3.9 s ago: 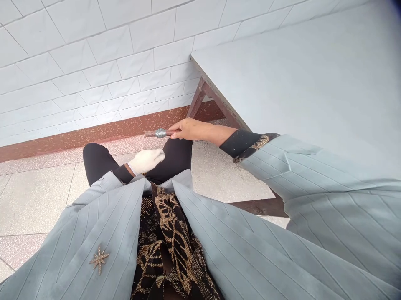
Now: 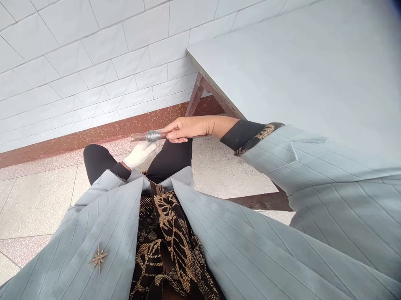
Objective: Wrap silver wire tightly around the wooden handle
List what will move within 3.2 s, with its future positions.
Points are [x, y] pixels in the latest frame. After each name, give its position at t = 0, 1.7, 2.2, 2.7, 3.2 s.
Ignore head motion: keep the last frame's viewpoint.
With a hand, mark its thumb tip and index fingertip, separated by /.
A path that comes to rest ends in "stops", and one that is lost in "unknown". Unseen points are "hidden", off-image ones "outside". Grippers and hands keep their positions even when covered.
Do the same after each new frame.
wooden handle wrapped with silver wire: [154, 136] [167, 156] [161, 119] [167, 149] [154, 136]
left hand: [155, 142]/[156, 152] [154, 141]/[151, 148] [160, 151]/[159, 158] [155, 144]/[153, 149] unknown
right hand: [164, 141]/[159, 143] [177, 158]/[177, 156] [165, 127]/[162, 124] [175, 150]/[174, 148] [165, 140]/[158, 140]

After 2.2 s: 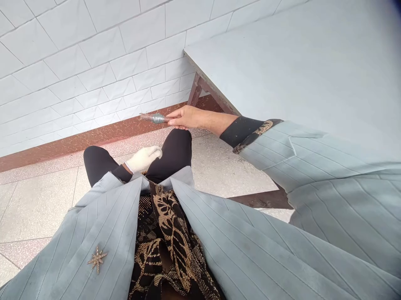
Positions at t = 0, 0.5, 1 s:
wooden handle wrapped with silver wire: [159, 118] [166, 149] [153, 135]
left hand: [159, 151]/[158, 158] [153, 143]/[151, 149] unknown
right hand: [164, 126]/[161, 124] [174, 149]/[173, 147] [163, 140]/[156, 140]

